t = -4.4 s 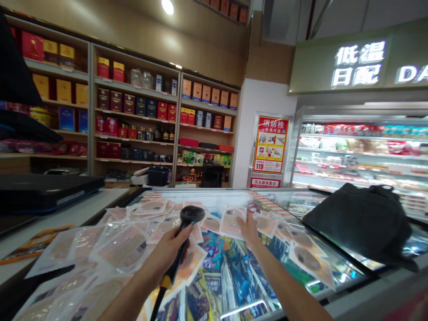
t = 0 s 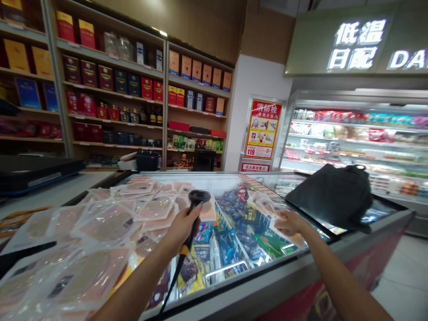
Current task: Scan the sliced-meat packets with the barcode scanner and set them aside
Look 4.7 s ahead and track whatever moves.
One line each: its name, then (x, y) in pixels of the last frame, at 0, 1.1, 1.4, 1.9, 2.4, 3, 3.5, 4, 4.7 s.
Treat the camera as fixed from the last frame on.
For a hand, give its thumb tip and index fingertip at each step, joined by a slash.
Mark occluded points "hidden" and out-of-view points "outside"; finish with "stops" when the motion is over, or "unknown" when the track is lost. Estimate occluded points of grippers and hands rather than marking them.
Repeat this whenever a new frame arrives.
black and yellow barcode scanner: (196, 207) (195, 206) (194, 202) (197, 207) (174, 200) (169, 204) (185, 204) (182, 204) (188, 204)
sliced-meat packet: (290, 231) (246, 207) (228, 192) hidden hidden (199, 209) stops
sliced-meat packet: hidden hidden hidden hidden (253, 204) (253, 204) (253, 203) (249, 202) (224, 196)
left hand: (202, 205)/(200, 219) (202, 204)/(199, 218) (199, 201)/(197, 213) (201, 203)/(201, 214) (180, 198)/(180, 210) (176, 202)/(175, 214) (191, 203)/(188, 216) (186, 202)/(185, 215) (193, 204)/(194, 213)
right hand: (278, 221)/(279, 219) (244, 203)/(245, 201) (234, 193)/(234, 190) unknown

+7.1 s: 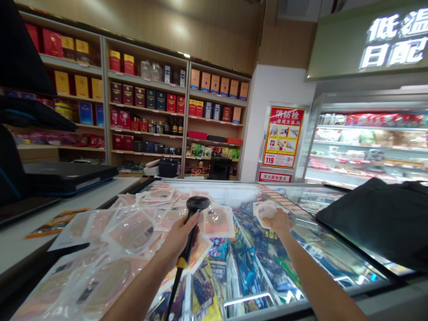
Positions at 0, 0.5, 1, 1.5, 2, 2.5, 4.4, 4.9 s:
black and yellow barcode scanner: (194, 214) (213, 217) (231, 215) (224, 215) (220, 220) (205, 211) (215, 218) (216, 220)
sliced-meat packet: (266, 214) (264, 215) (267, 214) (251, 210) (250, 210) (238, 212) (226, 225) (226, 225)
sliced-meat packet: hidden hidden hidden hidden hidden hidden (262, 218) (249, 212)
left hand: (201, 213)/(199, 226) (220, 216)/(217, 229) (237, 212)/(234, 225) (230, 213)/(227, 224) (224, 220)/(222, 232) (212, 213)/(210, 226) (221, 217)/(219, 229) (222, 217)/(222, 231)
right hand: (264, 217)/(275, 211) (265, 217)/(273, 211) (268, 214)/(270, 212) (253, 209)/(252, 205) (254, 210)/(253, 207) (243, 210)/(242, 209) (264, 218)/(267, 213) (253, 207)/(255, 205)

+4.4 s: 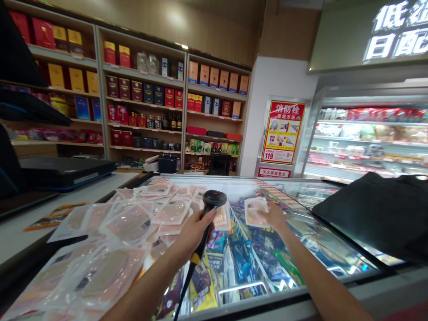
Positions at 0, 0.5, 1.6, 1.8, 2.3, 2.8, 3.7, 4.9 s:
black and yellow barcode scanner: (210, 210) (211, 212) (201, 210) (185, 207) (129, 211) (167, 208) (212, 209) (196, 213)
sliced-meat packet: (257, 211) (245, 203) (248, 202) (237, 201) (211, 212) (221, 216) stops
left hand: (215, 209)/(214, 221) (216, 210)/(216, 223) (205, 210)/(206, 222) (190, 205)/(190, 217) (139, 208)/(139, 220) (173, 208)/(172, 219) (218, 209)/(216, 222) (199, 213)/(200, 224)
right hand: (260, 211)/(264, 207) (250, 201)/(251, 199) (252, 199)/(255, 196) (243, 197)/(245, 194) (215, 206)/(222, 203) (256, 205)/(264, 203) (263, 206)/(264, 204) unknown

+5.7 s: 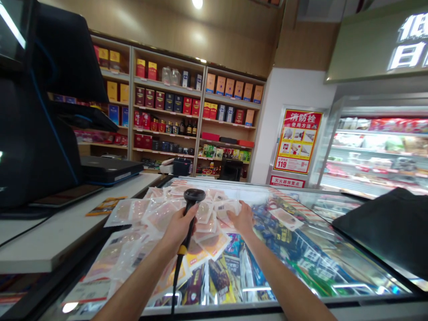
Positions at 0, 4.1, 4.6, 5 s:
black and yellow barcode scanner: (191, 206) (254, 207) (264, 206) (259, 200)
sliced-meat packet: (286, 218) (282, 202) (285, 201) (281, 203)
left hand: (199, 205)/(196, 217) (257, 207)/(254, 218) (268, 205)/(268, 221) (263, 201)/(261, 215)
right hand: (231, 211)/(240, 202) (283, 207)/(284, 205) stops

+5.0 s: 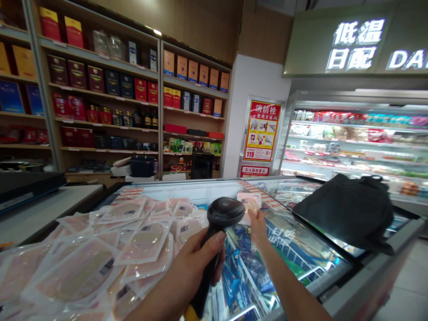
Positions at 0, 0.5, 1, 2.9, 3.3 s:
black and yellow barcode scanner: (219, 229) (208, 221) (201, 219) (257, 225) (260, 224)
sliced-meat packet: (249, 207) (240, 214) (224, 231) (222, 222) (222, 222)
left hand: (224, 232)/(222, 253) (213, 221)/(211, 237) (207, 219)/(206, 234) unknown
right hand: (250, 210)/(250, 208) (245, 213)/(246, 215) (230, 230)/(235, 227) (255, 230)/(249, 233) (260, 228)/(253, 233)

